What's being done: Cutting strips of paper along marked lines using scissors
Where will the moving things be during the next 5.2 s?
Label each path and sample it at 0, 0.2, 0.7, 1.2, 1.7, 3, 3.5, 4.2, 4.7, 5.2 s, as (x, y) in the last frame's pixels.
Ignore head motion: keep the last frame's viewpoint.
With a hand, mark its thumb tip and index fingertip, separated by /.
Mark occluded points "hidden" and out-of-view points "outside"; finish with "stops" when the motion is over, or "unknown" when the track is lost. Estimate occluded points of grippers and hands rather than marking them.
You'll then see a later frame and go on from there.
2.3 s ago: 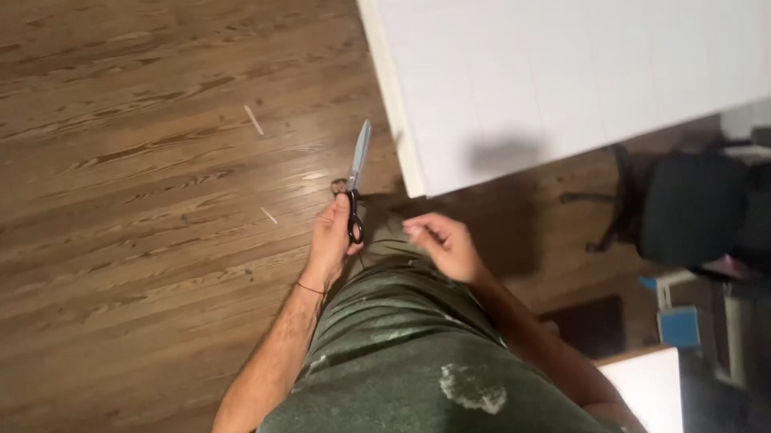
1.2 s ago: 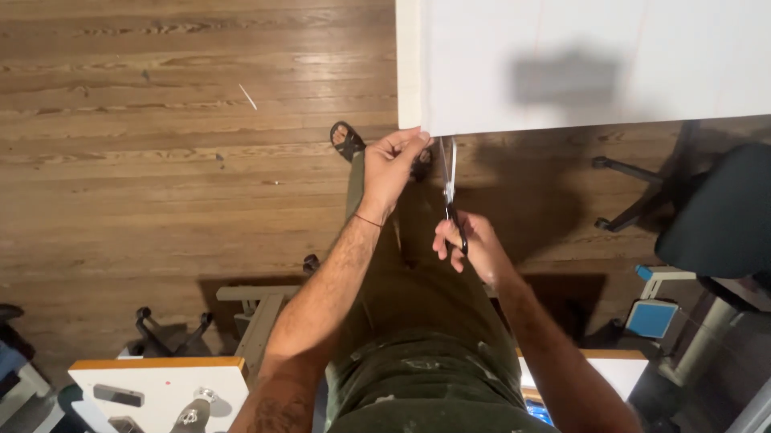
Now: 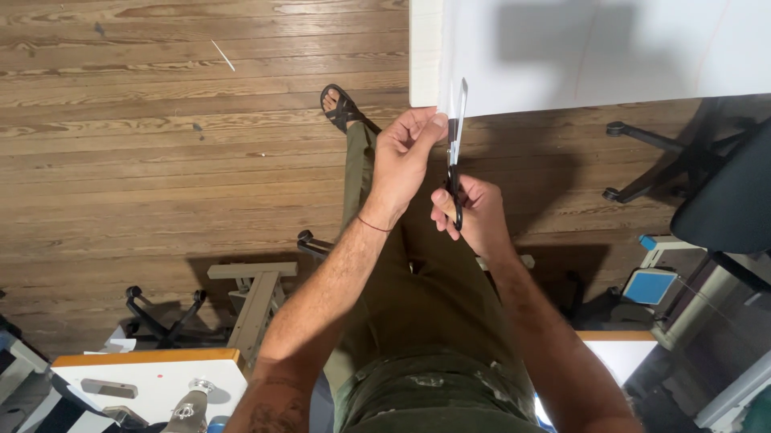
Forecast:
black-handled scissors: (454, 154) (454, 153) (453, 153) (454, 145) (457, 130) (463, 86) (462, 57) (469, 16) outside outside
narrow white paper strip: hidden hidden (443, 111) (444, 105) (445, 102) (445, 89) (442, 75) (443, 64) (438, 91) (439, 84)
left hand: (441, 120)/(442, 113) (441, 118)/(441, 113) (439, 119)/(441, 114) (440, 118)/(442, 116) (439, 117)/(442, 116) (445, 115)/(452, 116) (450, 112)/(456, 110) (434, 117)/(439, 118) (432, 122)/(436, 124) (432, 128)/(435, 129)
right hand: (433, 190)/(439, 206) (431, 186)/(440, 206) (426, 182)/(438, 210) (426, 176)/(437, 205) (429, 161)/(440, 193) (430, 117)/(445, 155) (423, 90)/(443, 129) (431, 53)/(450, 101) (430, 30)/(449, 83) (432, 1)/(455, 55)

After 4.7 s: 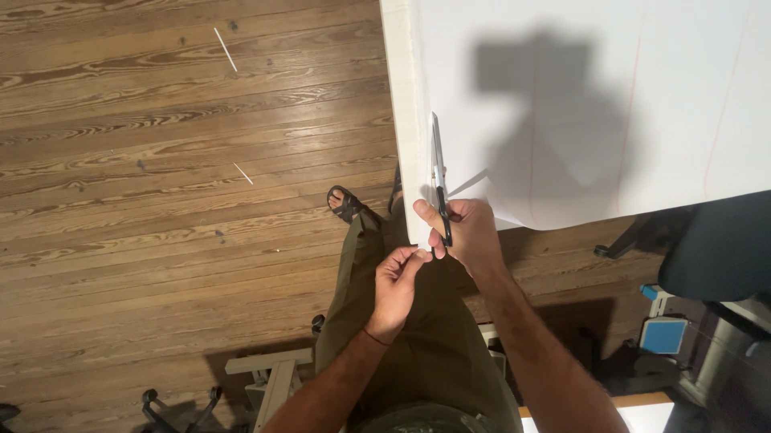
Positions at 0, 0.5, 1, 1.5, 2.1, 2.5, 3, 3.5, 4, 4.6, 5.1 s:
black-handled scissors: (440, 179) (439, 165) (438, 146) (438, 125) (435, 102) (432, 84) (429, 54) (424, 32) (434, 120) (402, 221) (312, 137)
narrow white paper strip: (425, 226) (424, 218) (425, 206) (424, 193) (423, 184) (421, 174) (418, 163) (415, 155) (345, 124) outside outside
left hand: (424, 250)/(428, 251) (425, 252)/(427, 252) (426, 254)/(428, 254) (425, 255)/(430, 257) (425, 256)/(430, 257) (424, 256)/(430, 258) (424, 258)/(430, 260) (423, 259)/(429, 262) (290, 242)/(312, 241) outside unknown
right hand: (414, 204)/(433, 234) (413, 190)/(434, 218) (411, 171)/(429, 202) (411, 151)/(433, 193) (409, 129)/(429, 170) (405, 112)/(427, 155) (401, 83)/(430, 128) (398, 59)/(417, 111) (415, 149)/(427, 173) (380, 231)/(368, 244) (256, 132)/(266, 150)

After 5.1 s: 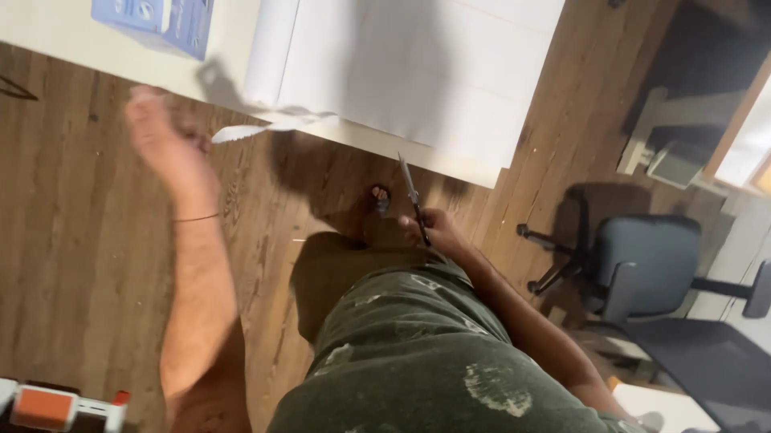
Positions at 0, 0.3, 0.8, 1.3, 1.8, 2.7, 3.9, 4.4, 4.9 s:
black-handled scissors: (414, 200) (355, 177) (329, 156) (325, 148) (327, 142) (326, 142) (329, 125) (334, 111) (338, 94)
narrow white paper strip: (272, 125) (310, 112) (258, 86) stops
left hand: (135, 96)/(163, 100) (313, 136)/(303, 106) (295, 118)/(295, 108) (286, 115)/(287, 103) (288, 120)/(289, 108) (298, 119)/(308, 98) (307, 134)/(323, 117) stops
right hand: (401, 225)/(409, 226) (345, 188)/(342, 212) (309, 167)/(311, 188) (304, 159)/(305, 180) (305, 153)/(309, 174) (303, 151)/(308, 173) (306, 132)/(314, 159) (312, 117)/(320, 145) (314, 100)/(322, 127)

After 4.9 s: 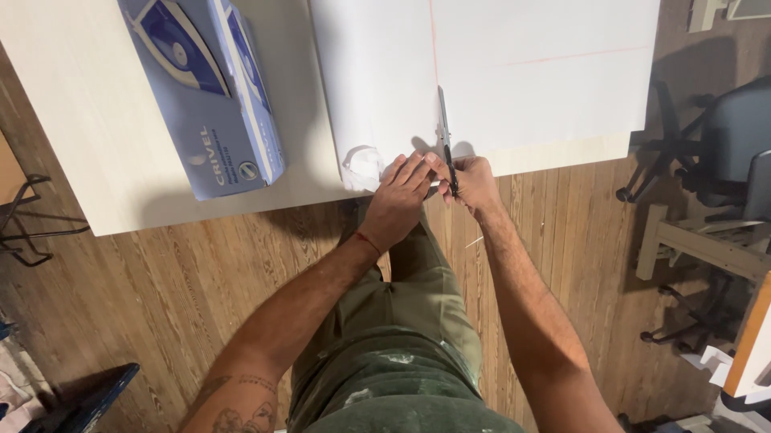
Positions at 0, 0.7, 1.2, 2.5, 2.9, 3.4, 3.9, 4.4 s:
black-handled scissors: (446, 138) (443, 110) (442, 83) outside outside outside outside outside
left hand: (426, 189)/(433, 171) (417, 191)/(439, 165) (421, 191)/(435, 169) (421, 192)/(441, 163) (428, 190)/(438, 167) (427, 191)/(435, 174) (427, 197)/(434, 180) (427, 203)/(435, 192)
right hand: (425, 158)/(440, 178) (425, 130)/(439, 151) (420, 102)/(437, 128) (414, 10)/(432, 42) outside/(428, 12) outside outside outside

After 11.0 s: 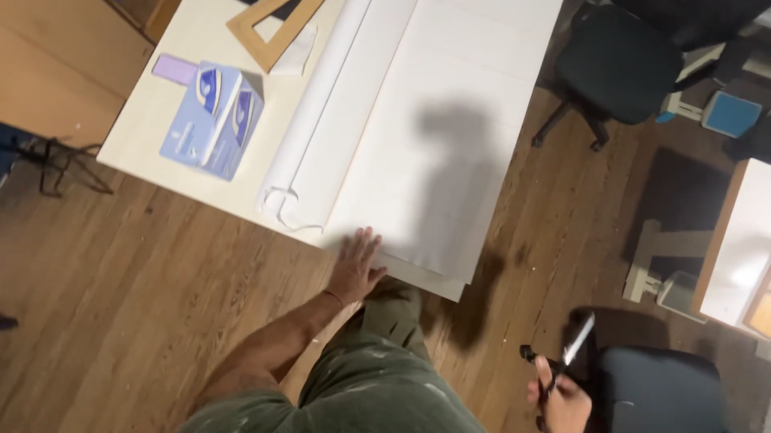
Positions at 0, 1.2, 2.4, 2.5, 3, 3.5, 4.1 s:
black-handled scissors: (561, 364) (735, 31) outside outside outside outside outside
left hand: (388, 272)/(380, 237) (497, 177)/(467, 180) (551, 40)/(506, 60) (550, 29)/(504, 52) outside outside outside
right hand: (538, 358)/(536, 386) (722, 56)/(737, 67) outside outside outside outside outside

